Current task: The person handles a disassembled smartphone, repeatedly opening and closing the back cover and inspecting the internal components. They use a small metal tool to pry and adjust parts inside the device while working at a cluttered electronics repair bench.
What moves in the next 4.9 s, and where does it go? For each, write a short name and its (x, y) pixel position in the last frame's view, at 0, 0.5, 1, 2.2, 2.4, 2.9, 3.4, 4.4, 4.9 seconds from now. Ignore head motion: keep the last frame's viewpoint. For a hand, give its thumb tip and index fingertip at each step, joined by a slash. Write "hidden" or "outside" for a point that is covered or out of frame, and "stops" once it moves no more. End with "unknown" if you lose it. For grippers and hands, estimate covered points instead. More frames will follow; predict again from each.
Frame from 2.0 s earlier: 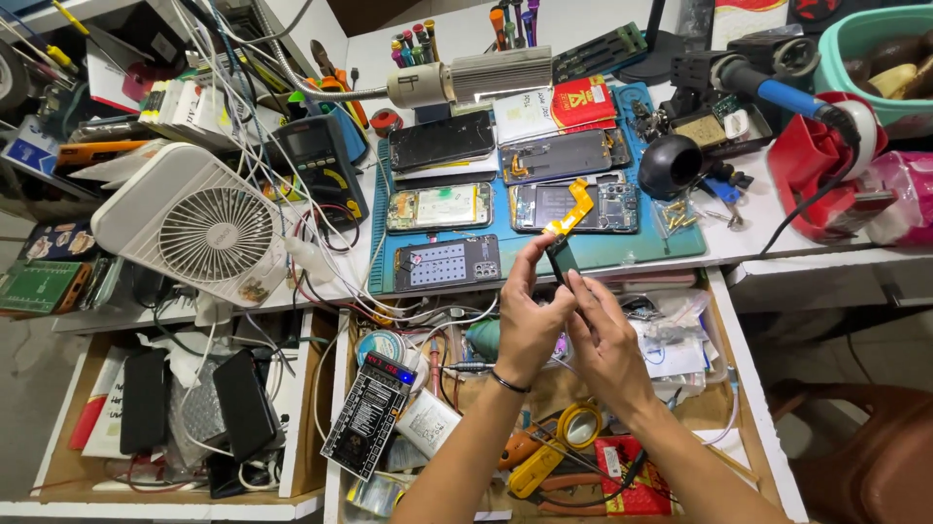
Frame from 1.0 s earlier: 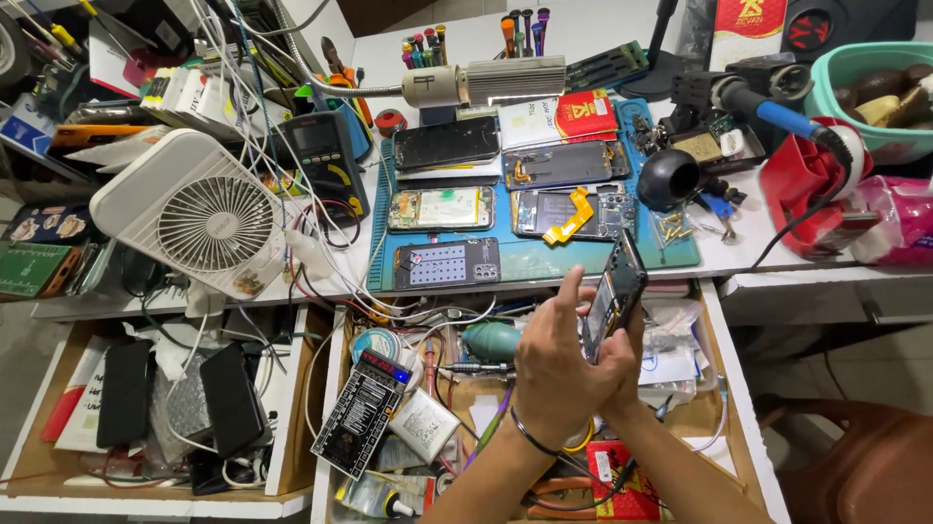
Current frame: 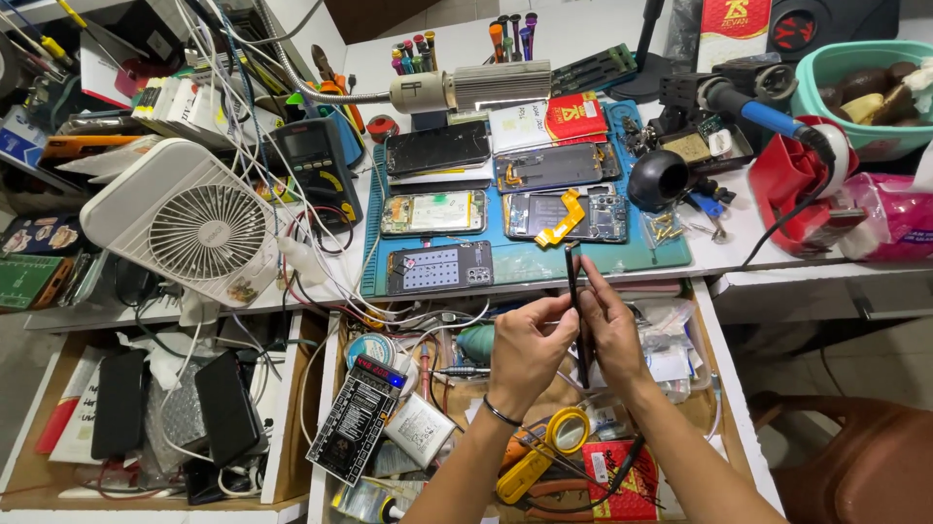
black smartphone with exposed internals: (579, 317) (583, 314) (589, 312) (583, 326) (581, 330) (578, 332) (578, 328) (587, 318) (632, 313)
left hand: (575, 312)/(575, 295) (570, 308)/(579, 307) (578, 299)/(582, 314) (561, 283)/(567, 243) (556, 277)/(565, 248) (549, 275)/(560, 252) (554, 286)/(565, 251) (577, 317)/(555, 251) (613, 340)/(582, 293)
right hand: (580, 294)/(583, 253) (581, 292)/(588, 255) (590, 291)/(596, 252) (588, 297)/(560, 279) (582, 299)/(563, 271) (568, 302)/(561, 270) (569, 302)/(568, 266) (590, 292)/(595, 257) (654, 296)/(669, 256)

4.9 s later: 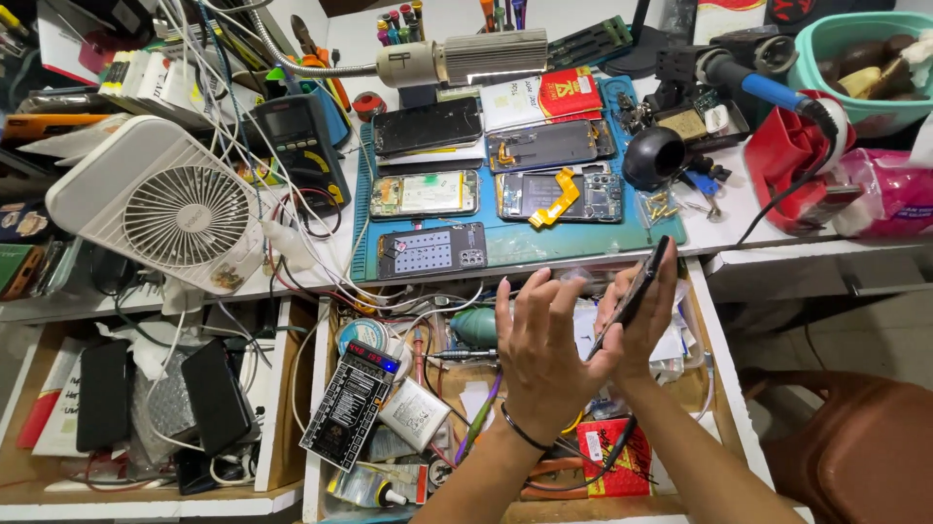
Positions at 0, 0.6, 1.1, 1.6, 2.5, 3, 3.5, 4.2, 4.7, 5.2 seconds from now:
black smartphone with exposed internals: (631, 298) (656, 336) (606, 287) (588, 301) (595, 298) (602, 296) (615, 290) (668, 296) (679, 298) (654, 293)
left hand: (613, 325)/(582, 278) (637, 373)/(621, 344) (590, 315)/(589, 294) (570, 294)/(576, 290) (575, 284)/(581, 301) (589, 288)/(589, 296) (588, 335)/(591, 312) (629, 350)/(616, 293) (627, 359)/(618, 305) (609, 358)/(610, 301)
right hand: (653, 281)/(669, 239) (668, 317)/(670, 287) (628, 278)/(638, 247) (598, 271)/(595, 249) (596, 271)/(599, 241) (615, 267)/(624, 236) (642, 271)/(638, 244) (671, 272)/(658, 238) (675, 273)/(654, 248) (645, 267)/(617, 258)

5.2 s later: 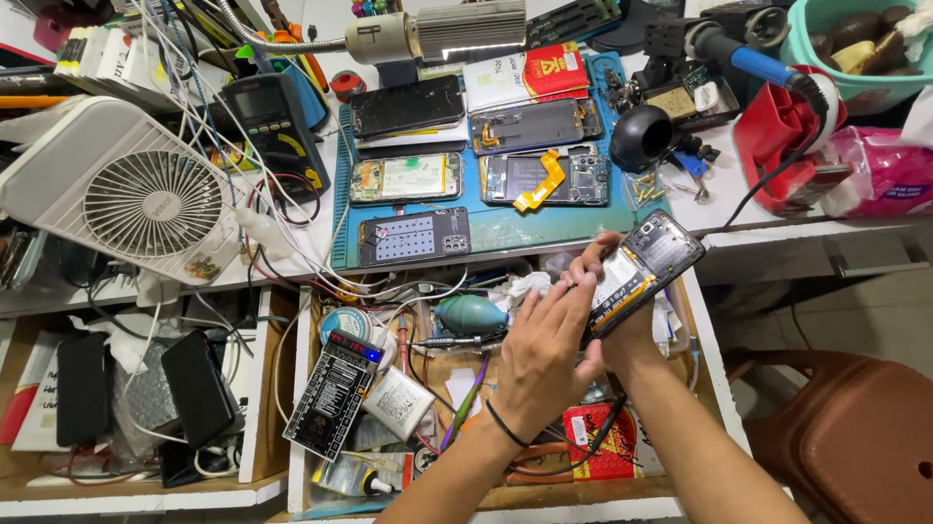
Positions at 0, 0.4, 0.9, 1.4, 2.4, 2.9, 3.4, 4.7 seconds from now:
black smartphone with exposed internals: (639, 277) (587, 266) (587, 265) (589, 268) (593, 266) (605, 262) (611, 259) (609, 278)
left hand: (593, 344)/(593, 286) (578, 323)/(585, 309) (570, 327)/(573, 286) (561, 339)/(578, 306) (569, 349)/(579, 309) (589, 340)/(592, 317) (575, 331)/(580, 313) (587, 352)/(565, 307)
right hand: (629, 250)/(601, 242) (601, 249)/(595, 225) (577, 260)/(620, 209) (580, 262)/(616, 208) (600, 259)/(615, 214) (621, 252)/(607, 237) (620, 253)/(641, 213) (630, 262)/(599, 267)

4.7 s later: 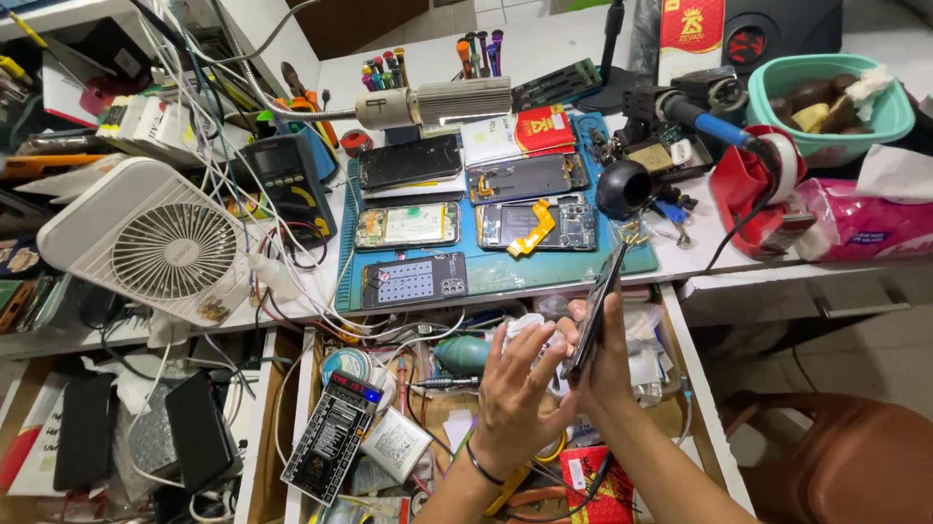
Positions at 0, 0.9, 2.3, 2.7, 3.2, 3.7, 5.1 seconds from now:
black smartphone with exposed internals: (596, 310) (563, 311) (541, 340) (542, 337) (582, 371) (607, 427) (537, 319)
left hand: (578, 383)/(554, 338) (544, 367)/(543, 345) (511, 305)/(525, 284) (508, 301)/(525, 284) (558, 400)/(522, 328) (577, 470)/(578, 444) (494, 306)/(494, 278)
right hand: (615, 295)/(588, 300) (556, 308)/(582, 255) (517, 360)/(538, 279) (518, 363)/(540, 281) (576, 355)/(570, 343) (622, 400)/(585, 380) (527, 346)/(551, 258)

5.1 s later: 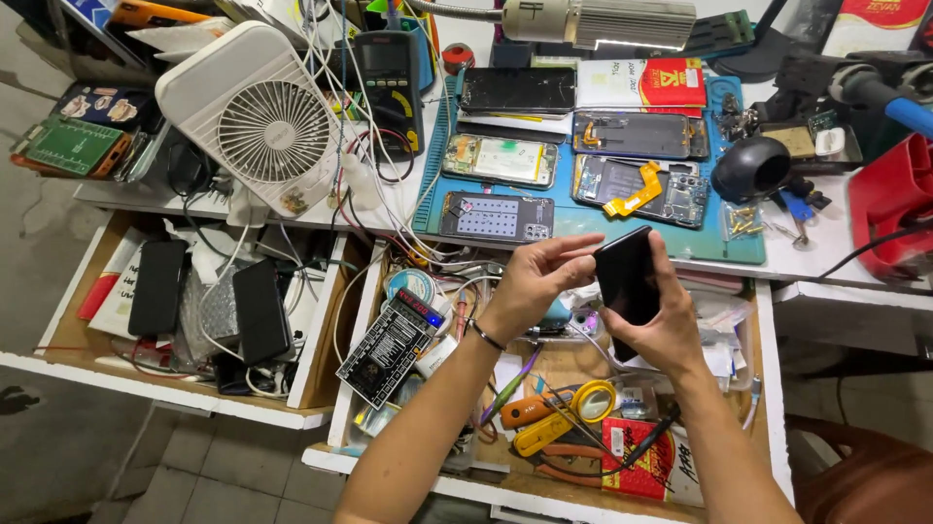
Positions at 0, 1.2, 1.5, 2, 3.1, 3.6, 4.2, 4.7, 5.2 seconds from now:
black smartphone with exposed internals: (628, 288) (659, 277) (688, 275) (733, 276) (770, 265) (754, 271) (730, 279) (750, 281) (746, 277)
yellow magnifier tool: (564, 419) (564, 419) (564, 419) (564, 419) (564, 419) (564, 419) (564, 419) (579, 409) (577, 401)
left hand: (591, 264)/(596, 236) (613, 336)/(572, 267) (620, 345)/(566, 270) (678, 469)/(626, 462) unknown
right hand: (604, 313)/(657, 229) (666, 285)/(665, 240) (707, 276)/(683, 236) (754, 278)/(721, 243) (800, 273)/(758, 237) (777, 274)/(738, 240) (758, 275)/(723, 251) (778, 281)/(743, 251) (772, 277)/(739, 248)

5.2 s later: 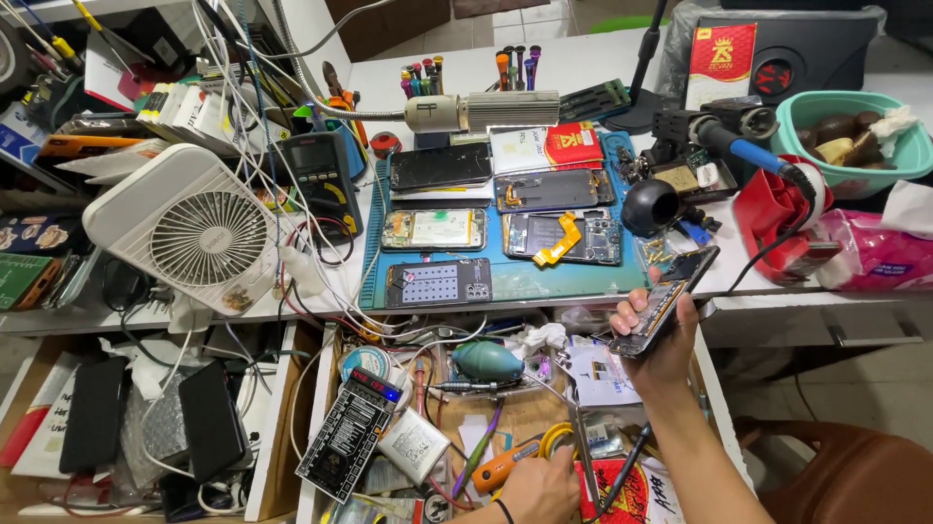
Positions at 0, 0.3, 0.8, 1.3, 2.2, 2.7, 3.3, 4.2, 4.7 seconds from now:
black smartphone with exposed internals: (665, 301) (667, 299) (668, 299) (677, 299) (674, 301) (611, 282) (612, 299) (584, 298) (571, 295)
black-handled pry tool: hidden hidden hidden hidden (481, 344) (463, 342) (484, 337) (499, 355) (491, 354)
yellow magnifier tool: (548, 448) (551, 448) (551, 440) (555, 447) (532, 480) stops
left hand: (570, 490)/(562, 489) (575, 488)/(557, 487) (576, 477)/(568, 481) (583, 495)/(566, 475) (459, 347)/(467, 337) (477, 334)/(467, 334) (484, 331)/(497, 356) (548, 356)/(502, 369) (538, 349)/(502, 367)
right hand: (684, 298)/(655, 276) (684, 296)/(657, 275) (686, 295)/(661, 274) (697, 294)/(670, 272) (702, 295)/(671, 273) (650, 266)/(602, 265) (646, 284)/(606, 286) (595, 301)/(569, 261) (542, 330)/(558, 268)

